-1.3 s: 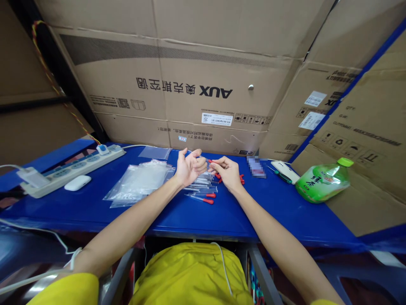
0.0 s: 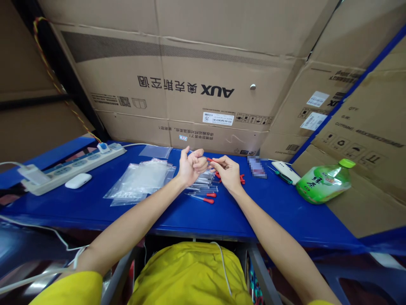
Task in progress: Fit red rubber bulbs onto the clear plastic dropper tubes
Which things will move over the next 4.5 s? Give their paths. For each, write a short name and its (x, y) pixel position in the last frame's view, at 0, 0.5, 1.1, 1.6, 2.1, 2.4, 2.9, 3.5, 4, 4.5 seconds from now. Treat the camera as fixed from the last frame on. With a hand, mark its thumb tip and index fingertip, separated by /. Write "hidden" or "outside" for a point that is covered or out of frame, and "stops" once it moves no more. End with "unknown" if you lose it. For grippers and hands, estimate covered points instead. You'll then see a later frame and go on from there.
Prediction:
clear dropper with red bulb: (206, 159) (207, 158) (206, 158) (201, 192) stops
clear plastic dropper tube: hidden hidden hidden hidden hidden (197, 172) (203, 165) (205, 166) (205, 166) (204, 161)
red rubber bulb: hidden hidden hidden hidden hidden hidden hidden (231, 158) (229, 157) (215, 158)
left hand: (190, 145)/(197, 158) (197, 145)/(196, 159) (198, 141)/(202, 155) (198, 189)/(196, 186) (194, 188)/(196, 187) (196, 177)/(199, 176) (206, 168)/(208, 167) (212, 166)/(212, 167) (212, 166)/(211, 168) (210, 159)/(210, 162)
right hand: (211, 163)/(213, 163) (213, 160)/(215, 160) (213, 165)/(217, 164) (209, 198)/(212, 193) (212, 186)/(217, 186) (227, 171)/(230, 174) (228, 167)/(229, 160) (230, 162)/(228, 157) (223, 157)/(227, 158) (215, 162)/(217, 161)

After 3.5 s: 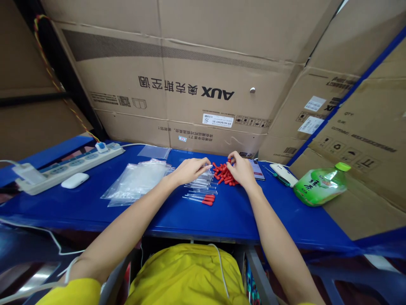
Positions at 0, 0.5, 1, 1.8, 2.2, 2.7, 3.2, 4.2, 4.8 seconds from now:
red rubber bulb: (230, 160) (228, 158) (214, 159) (213, 162) stops
right hand: (229, 164)/(227, 159) (222, 159)/(226, 160) (214, 163)/(216, 162) (214, 164)/(216, 163) (214, 165)/(215, 164) (213, 167)/(213, 163) stops

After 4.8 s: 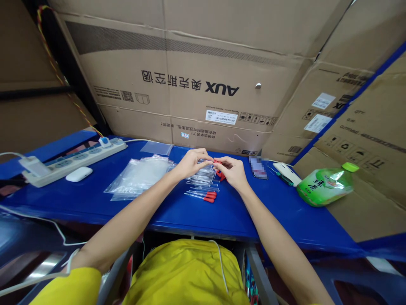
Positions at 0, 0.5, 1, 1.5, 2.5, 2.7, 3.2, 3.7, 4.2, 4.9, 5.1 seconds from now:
clear plastic dropper tube: (204, 161) (205, 159) (205, 160) (204, 160) (206, 164) (199, 180) (198, 189) (200, 172) (200, 169) (200, 181) (199, 188)
red rubber bulb: (215, 160) (217, 158) (215, 159) (215, 159) (216, 162) (208, 177) (208, 188) (213, 171) (212, 167) (211, 181) (209, 188)
left hand: (215, 163)/(215, 163) (211, 158)/(211, 159) (211, 160)/(212, 161) (212, 160)/(214, 161) (206, 155)/(205, 162) (205, 161)/(203, 164) (202, 179)/(203, 176) (207, 176)/(202, 179) (209, 169)/(204, 174) (205, 174)/(203, 175) (203, 184)/(204, 182)
right hand: (214, 165)/(214, 161) (216, 161)/(216, 158) (216, 161)/(216, 159) (217, 159)/(216, 158) (214, 167)/(214, 164) (208, 181)/(207, 179) (207, 193)/(208, 189) (212, 175)/(213, 172) (213, 169)/(214, 169) (210, 183)/(213, 182) (209, 194)/(212, 190)

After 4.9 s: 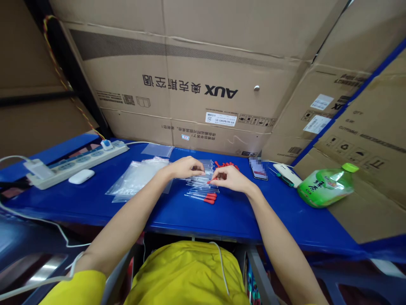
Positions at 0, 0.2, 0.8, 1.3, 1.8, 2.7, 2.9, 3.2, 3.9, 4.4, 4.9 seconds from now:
clear plastic dropper tube: (200, 183) (199, 190) (199, 191) (198, 194) (198, 194) hidden hidden hidden (198, 191) stops
red rubber bulb: (211, 182) (210, 190) (212, 192) (210, 192) (210, 194) stops
left hand: (205, 175)/(203, 176) (203, 186)/(204, 183) (204, 189)/(206, 184) (206, 191)/(207, 185) (208, 191)/(207, 184) (203, 197)/(206, 196) (202, 196)/(207, 197) (201, 194)/(202, 196) (206, 172)/(203, 174) (210, 164)/(211, 167) (212, 163)/(210, 167)
right hand: (210, 184)/(213, 184) (209, 195)/(213, 192) (219, 197)/(218, 192) (218, 194)/(217, 191) (214, 195)/(214, 194) (213, 199)/(211, 200) (212, 200)/(211, 200) (213, 197)/(211, 198) (235, 171)/(232, 170) (226, 166)/(228, 158) (224, 165)/(222, 165)

